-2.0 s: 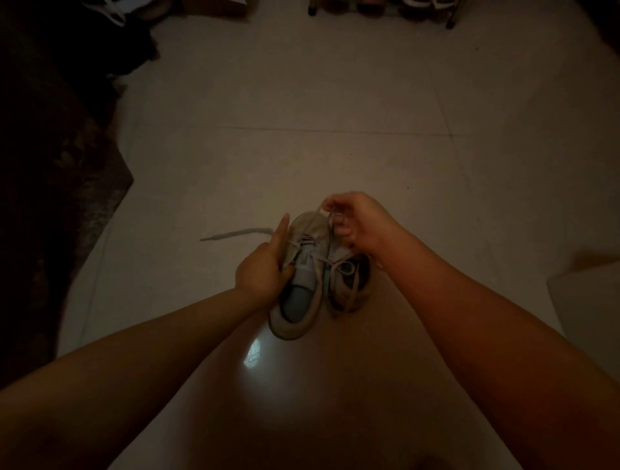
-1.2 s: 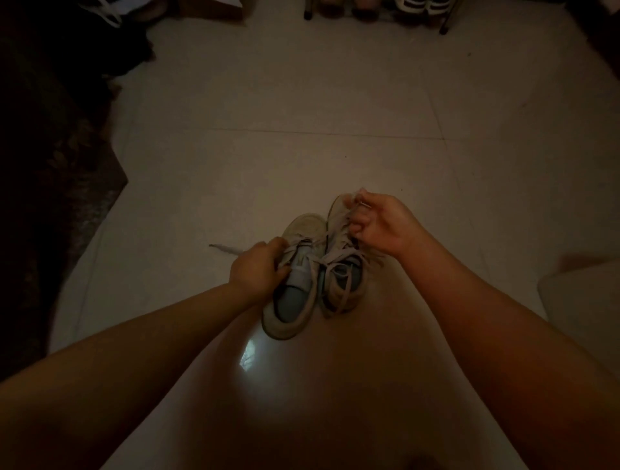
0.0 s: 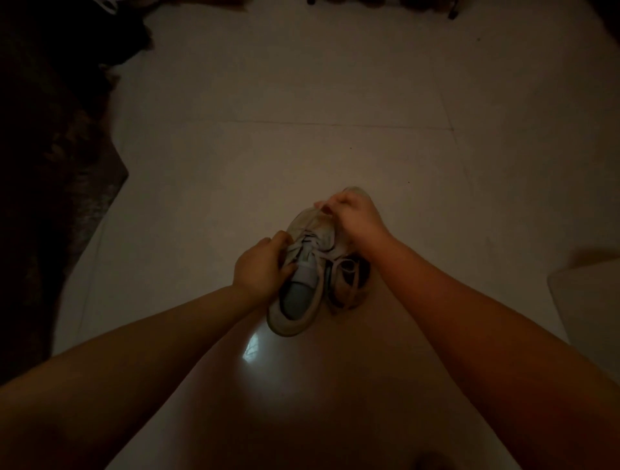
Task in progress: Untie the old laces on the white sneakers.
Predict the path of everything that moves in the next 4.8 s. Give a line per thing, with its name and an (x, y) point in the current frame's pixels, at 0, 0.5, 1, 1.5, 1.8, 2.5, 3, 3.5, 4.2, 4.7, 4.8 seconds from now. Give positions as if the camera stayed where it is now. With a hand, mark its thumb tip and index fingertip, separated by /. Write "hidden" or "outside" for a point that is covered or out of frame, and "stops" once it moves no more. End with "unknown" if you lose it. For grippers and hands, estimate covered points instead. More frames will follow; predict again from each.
old off-white shoelace: (312, 238) (321, 220) (314, 238) (305, 241) (318, 239) (314, 239) stops
left hand: (297, 261)/(289, 240) (296, 261)/(289, 235) (298, 261)/(294, 242) (297, 261)/(294, 240) (296, 261)/(293, 244) (310, 256)/(301, 239) (271, 240)/(270, 258) (326, 266)/(307, 287) (315, 270)/(297, 288) stops
right hand: (329, 202)/(323, 208) (361, 168)/(360, 167) (333, 214)/(330, 211) (304, 222)/(308, 229) (348, 157)/(338, 162) (316, 232)/(327, 241) (327, 233)/(331, 241) (323, 239)/(328, 242) (323, 236)/(327, 243) (320, 229)/(330, 233) (318, 244)/(329, 246)

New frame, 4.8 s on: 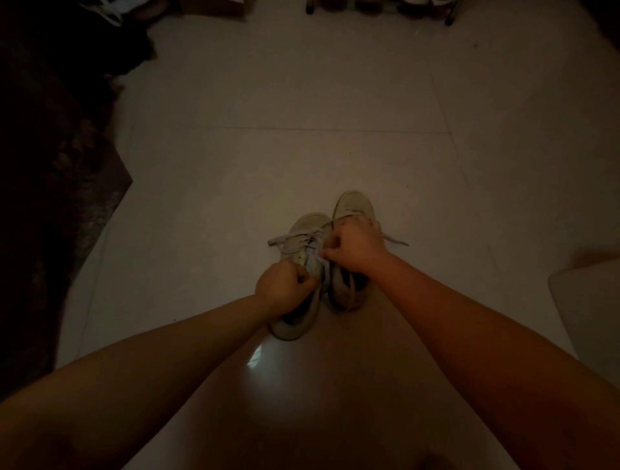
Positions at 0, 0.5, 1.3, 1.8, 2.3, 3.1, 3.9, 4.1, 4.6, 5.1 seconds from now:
left hand: (312, 274)/(294, 290) (310, 274)/(296, 272) (312, 271)/(291, 257) (313, 271)/(293, 257) (312, 271)/(293, 257) (312, 271)/(293, 257) (312, 272)/(293, 257) (312, 272)/(293, 256) (311, 273)/(294, 257) (305, 261)/(286, 248)
right hand: (318, 247)/(329, 249) (324, 228)/(323, 233) (331, 211)/(329, 214) (310, 237)/(314, 245) (339, 211)/(332, 220) (317, 244)/(309, 238) (361, 208)/(356, 198) (318, 243)/(310, 240) (354, 210)/(354, 200) (309, 239)/(305, 225)

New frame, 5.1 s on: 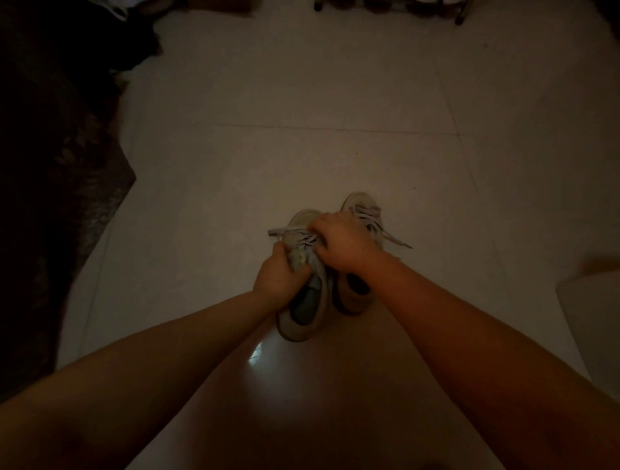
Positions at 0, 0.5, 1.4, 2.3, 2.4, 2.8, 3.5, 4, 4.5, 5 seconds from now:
white sneaker: (303, 276) (304, 276) (304, 277) (296, 291) stops
old off-white shoelace: (309, 236) (309, 240) (312, 242) (308, 251) (307, 251) (318, 252) (326, 241) (319, 234) (329, 232) (320, 231)
left hand: (310, 263)/(290, 249) (307, 265)/(296, 256) (318, 269)/(302, 285) (310, 279)/(295, 301) (310, 280)/(295, 302) (317, 280)/(301, 303) (313, 284)/(298, 275) stops
right hand: (314, 241)/(311, 227) (321, 238)/(318, 233) (324, 239)/(333, 247) (321, 251)/(325, 251) (316, 253)/(319, 251) (329, 225)/(330, 233) (351, 207)/(348, 211) (324, 244)/(326, 249) (345, 212)/(344, 225) (335, 232)/(334, 235)

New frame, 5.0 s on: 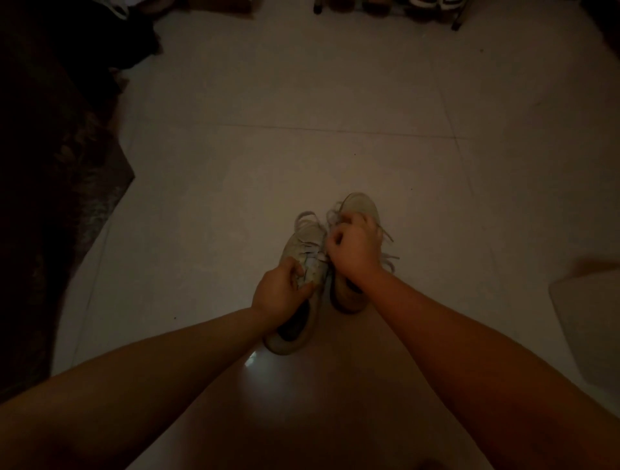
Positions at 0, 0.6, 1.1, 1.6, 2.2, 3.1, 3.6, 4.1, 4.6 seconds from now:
old off-white shoelace: (319, 231) (324, 227) (340, 221) (331, 223) (336, 221) (319, 217) (321, 213) (313, 215) (316, 212)
left hand: (312, 283)/(299, 274) (313, 283)/(300, 274) (313, 282)/(302, 273) (314, 282)/(303, 273) (318, 272)/(301, 270) (305, 267)/(288, 269) (306, 266)/(289, 268) (305, 267)/(289, 271) (310, 267)/(295, 271)
right hand: (333, 231)/(332, 235) (323, 237)/(333, 244) (371, 192)/(365, 206) (325, 242)/(334, 239) (363, 215)/(372, 211) (324, 225)/(326, 224) (311, 255)/(311, 255) (320, 226)/(315, 212) (319, 275)/(315, 267)

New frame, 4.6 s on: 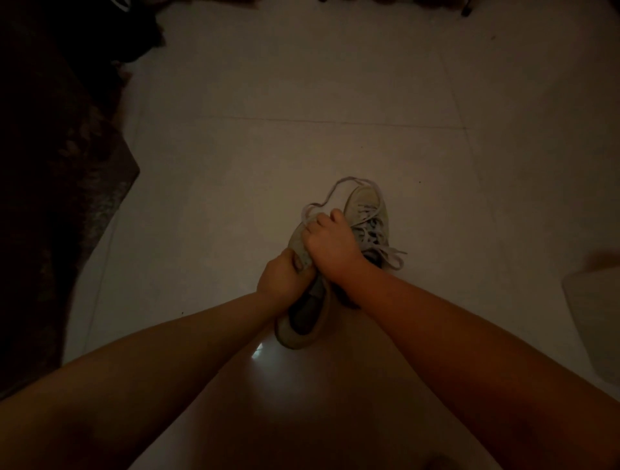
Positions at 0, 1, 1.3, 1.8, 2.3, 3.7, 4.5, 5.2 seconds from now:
white sneaker: (304, 284) (304, 287) (306, 288) (303, 286) (306, 286) (306, 293) stops
old off-white shoelace: (323, 205) (322, 207) (319, 208) (326, 211) (320, 211) (300, 225) (292, 227) (290, 228)
left hand: (317, 261)/(302, 265) (314, 269)/(301, 271) (315, 268)/(301, 274) (309, 270)/(293, 274) (302, 243)/(303, 243) (274, 239)/(262, 218) (245, 251)/(239, 253) (262, 251)/(260, 255)
right hand: (326, 269)/(322, 261) (315, 240)/(310, 234) (321, 249)/(320, 244) (361, 182)/(357, 184) (339, 203)/(333, 207) (307, 286)/(315, 291) (302, 280)/(317, 290) (300, 282)/(315, 297)

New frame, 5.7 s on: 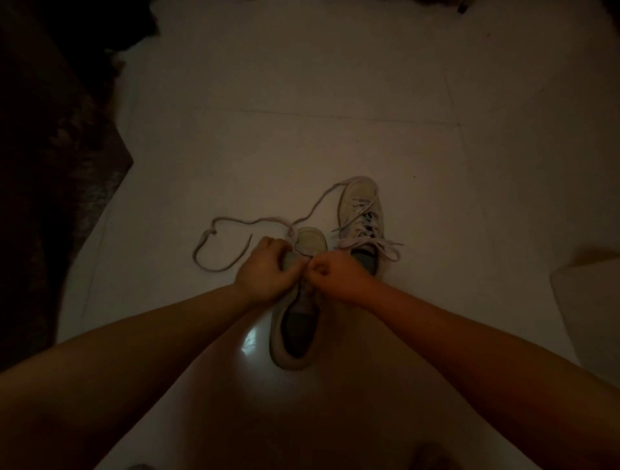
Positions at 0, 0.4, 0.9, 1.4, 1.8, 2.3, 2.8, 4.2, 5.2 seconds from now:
old off-white shoelace: (290, 227) (295, 229) (302, 227) (301, 231) (302, 233) (302, 233) (299, 232) (310, 229) (316, 229)
left hand: (307, 258)/(291, 252) (304, 266)/(300, 255) (303, 269)/(299, 255) (302, 270)/(293, 253) (319, 269)/(307, 277) (309, 275)/(303, 277) (306, 274)/(300, 281) (311, 271)/(302, 274) (312, 272)/(302, 276)
right hand: (307, 272)/(305, 282) (304, 258)/(308, 254) (306, 248)/(306, 247) (325, 255)/(317, 254) (321, 255)/(323, 257) (320, 250)/(323, 250) (322, 242)/(323, 249) (329, 236)/(340, 253) (320, 244)/(332, 259)

